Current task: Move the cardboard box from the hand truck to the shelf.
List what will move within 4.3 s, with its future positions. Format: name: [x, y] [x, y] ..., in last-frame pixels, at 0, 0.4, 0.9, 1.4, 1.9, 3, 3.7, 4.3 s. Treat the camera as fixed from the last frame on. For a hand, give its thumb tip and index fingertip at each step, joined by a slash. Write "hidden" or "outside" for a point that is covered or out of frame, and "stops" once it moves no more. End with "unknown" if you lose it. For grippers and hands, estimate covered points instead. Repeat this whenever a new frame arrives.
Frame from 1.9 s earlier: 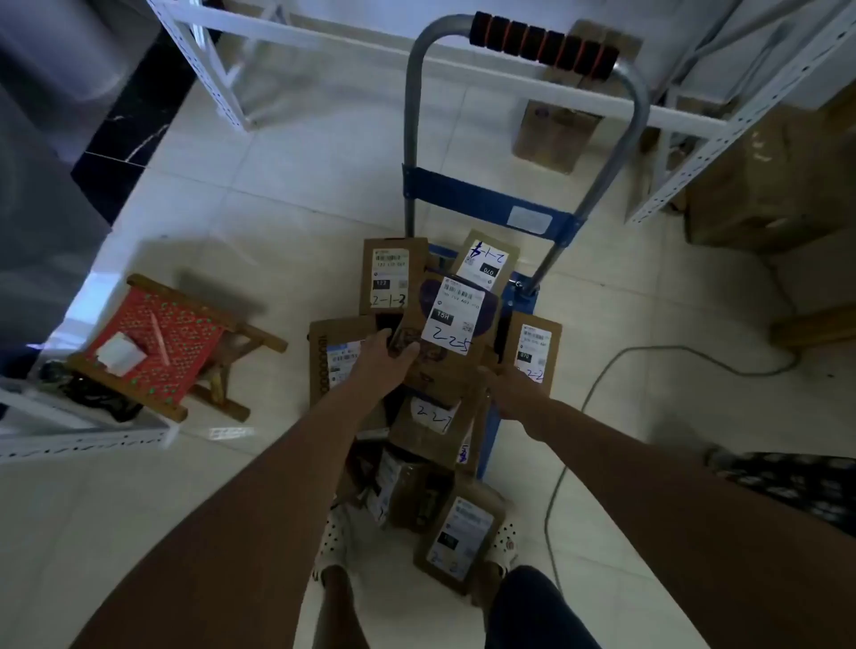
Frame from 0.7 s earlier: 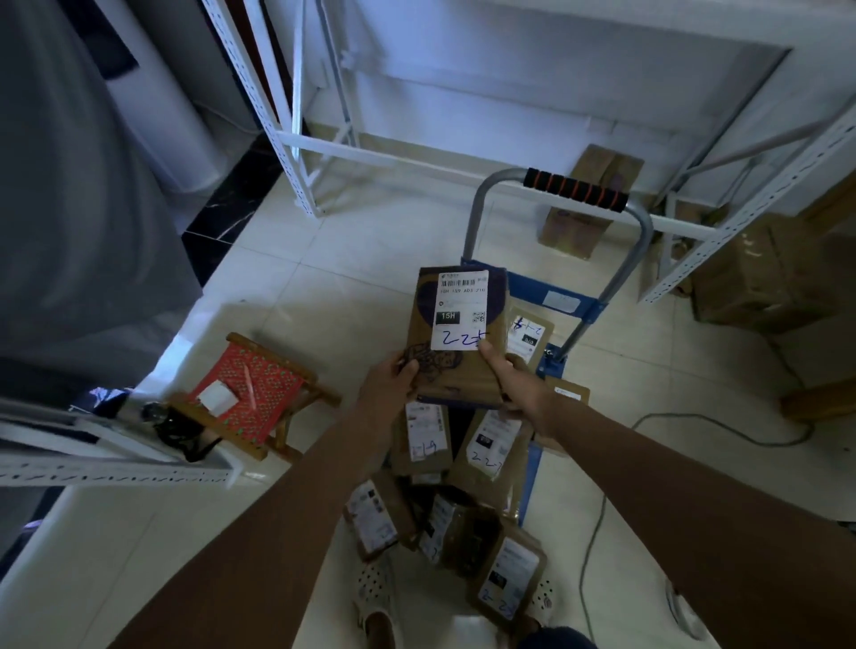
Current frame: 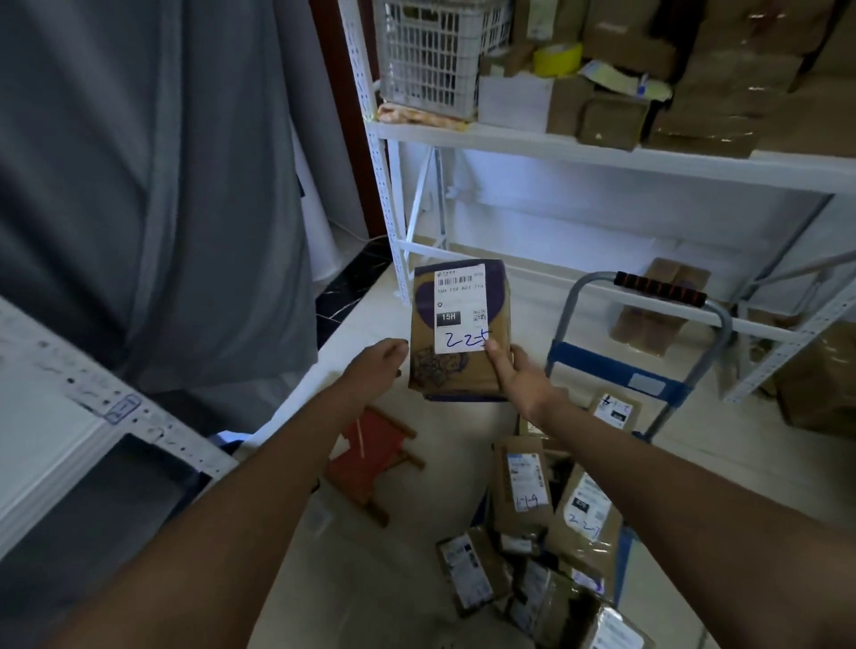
brown and purple cardboard box marked 2-2-5: [460, 329] [405, 359] [68, 408] outside hidden outside outside outside
left hand: [406, 343]/[410, 345] [323, 387]/[332, 383] outside/[14, 419] unknown
right hand: [492, 338]/[506, 343] [447, 365]/[460, 357] [147, 399]/[199, 364] outside unknown

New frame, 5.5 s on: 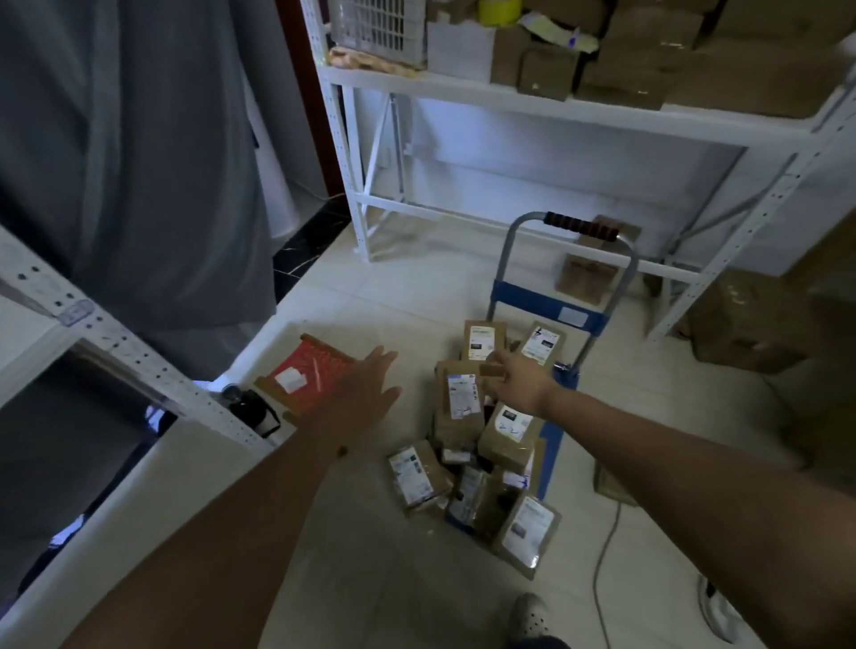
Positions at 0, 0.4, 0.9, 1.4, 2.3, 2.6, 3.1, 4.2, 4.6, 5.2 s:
cardboard box marked 2-1-9: [460, 400] [460, 400] [460, 400] [461, 395] [450, 373] [430, 321] [382, 252] [184, 347] outside outside
left hand: [398, 387]/[393, 351] [458, 393]/[444, 367] [440, 400]/[425, 385] [455, 408]/[436, 403] [444, 386]/[435, 389] [420, 336]/[412, 342] [370, 278]/[370, 278] [111, 423]/[114, 414] outside outside
right hand: [476, 380]/[490, 361] [530, 367]/[533, 361] [485, 380]/[491, 380] [477, 409]/[491, 403] [461, 370]/[473, 376] [441, 317]/[461, 325] [398, 257]/[422, 260] [199, 370]/[228, 334] outside/[9, 377] outside

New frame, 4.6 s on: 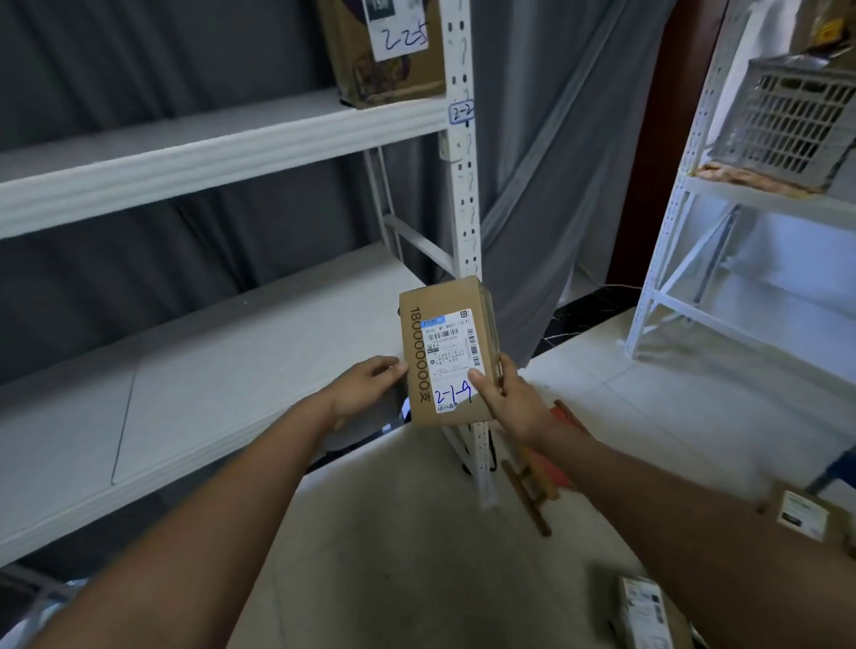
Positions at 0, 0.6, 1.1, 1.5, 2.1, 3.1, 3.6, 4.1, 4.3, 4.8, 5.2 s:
cardboard box marked 2-1-9: [449, 352] [369, 324] [383, 290] [390, 286] [415, 283] [419, 279] [419, 279] [419, 279] [419, 279] hidden hidden
left hand: [404, 369]/[408, 372] [356, 331]/[353, 335] [389, 290]/[381, 286] [401, 292]/[375, 284] [428, 297]/[401, 282] [419, 313]/[384, 301] [440, 376]/[431, 350] [594, 452]/[593, 420] [694, 512]/[686, 481] outside outside
right hand: [467, 369]/[483, 352] [388, 335]/[400, 323] [408, 301]/[421, 271] [441, 317]/[452, 297] [465, 330]/[468, 314] [461, 336]/[464, 318] [473, 408]/[485, 386] [617, 505]/[635, 481] [749, 594]/[763, 560] outside outside

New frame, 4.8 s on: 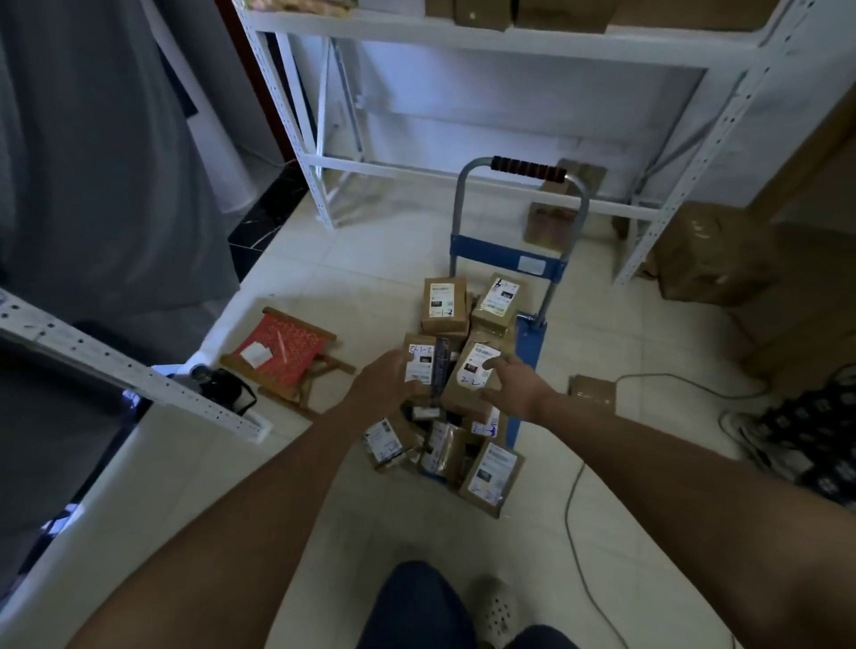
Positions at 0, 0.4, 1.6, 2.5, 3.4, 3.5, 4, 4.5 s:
cardboard box marked 2-2-2: [593, 395] [593, 395] [593, 395] [593, 408] [584, 403] [583, 399] [554, 346] [480, 260]
left hand: [416, 380]/[408, 355] [451, 344]/[447, 326] [552, 421]/[548, 406] [556, 421]/[554, 407] [556, 417]/[552, 405] [559, 416]/[555, 407] [533, 344]/[525, 352] [465, 274]/[463, 289]
right hand: [480, 391]/[486, 364] [493, 349]/[505, 328] [574, 413]/[587, 402] [570, 419]/[603, 406] [567, 413]/[599, 407] [567, 407]/[598, 403] [555, 351]/[579, 353] [490, 260]/[509, 268]

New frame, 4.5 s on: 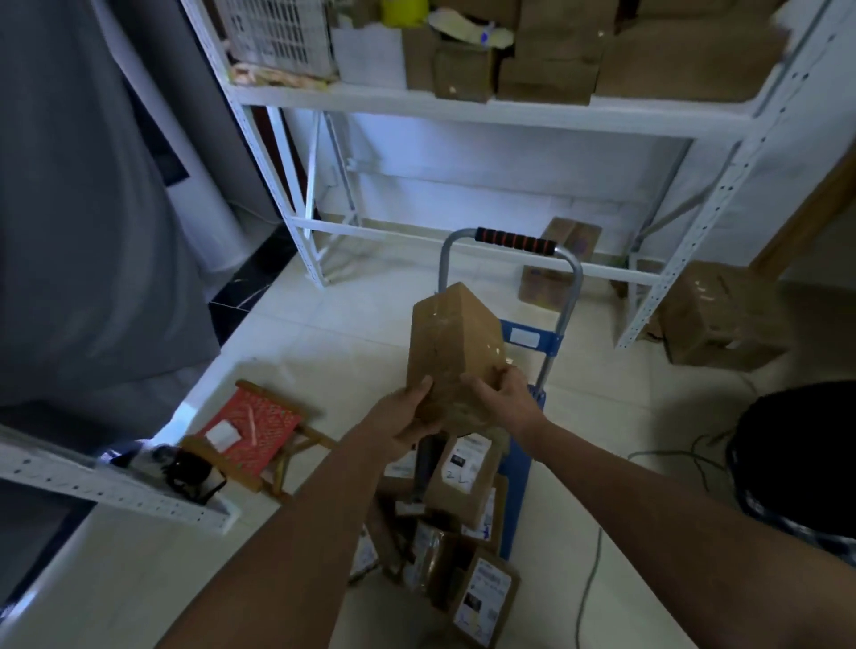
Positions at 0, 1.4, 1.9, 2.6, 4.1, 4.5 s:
cardboard box marked 2-2-2: [456, 355] [334, 335] [7, 482] hidden hidden hidden
left hand: [434, 380]/[434, 392] [305, 413]/[295, 383] outside unknown
right hand: [460, 370]/[490, 366] [312, 303]/[372, 300] outside/[92, 391] unknown

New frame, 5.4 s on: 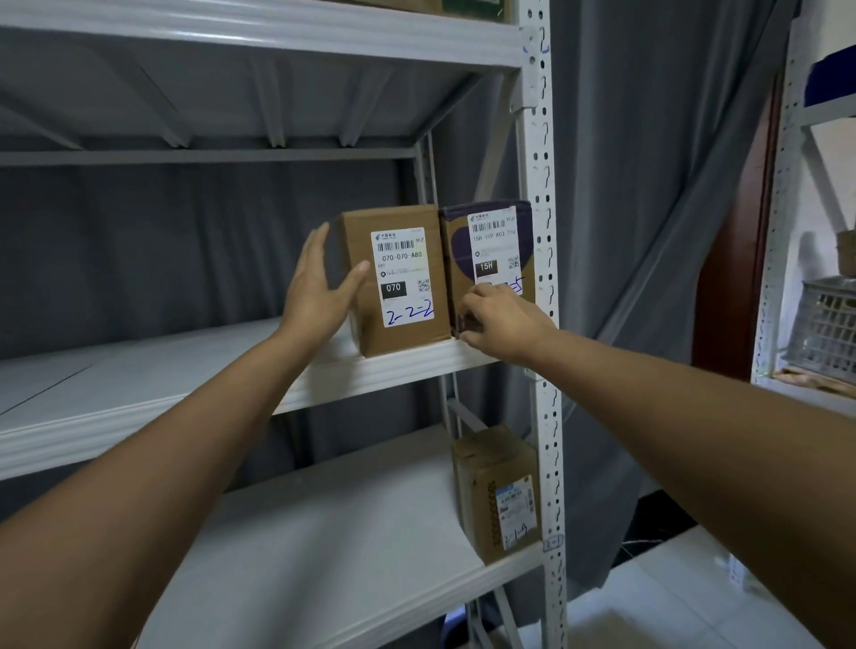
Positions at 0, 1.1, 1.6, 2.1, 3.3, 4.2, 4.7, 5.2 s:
left hand: [365, 262]/[322, 223] outside outside outside outside unknown
right hand: [464, 330]/[463, 312] outside outside unknown

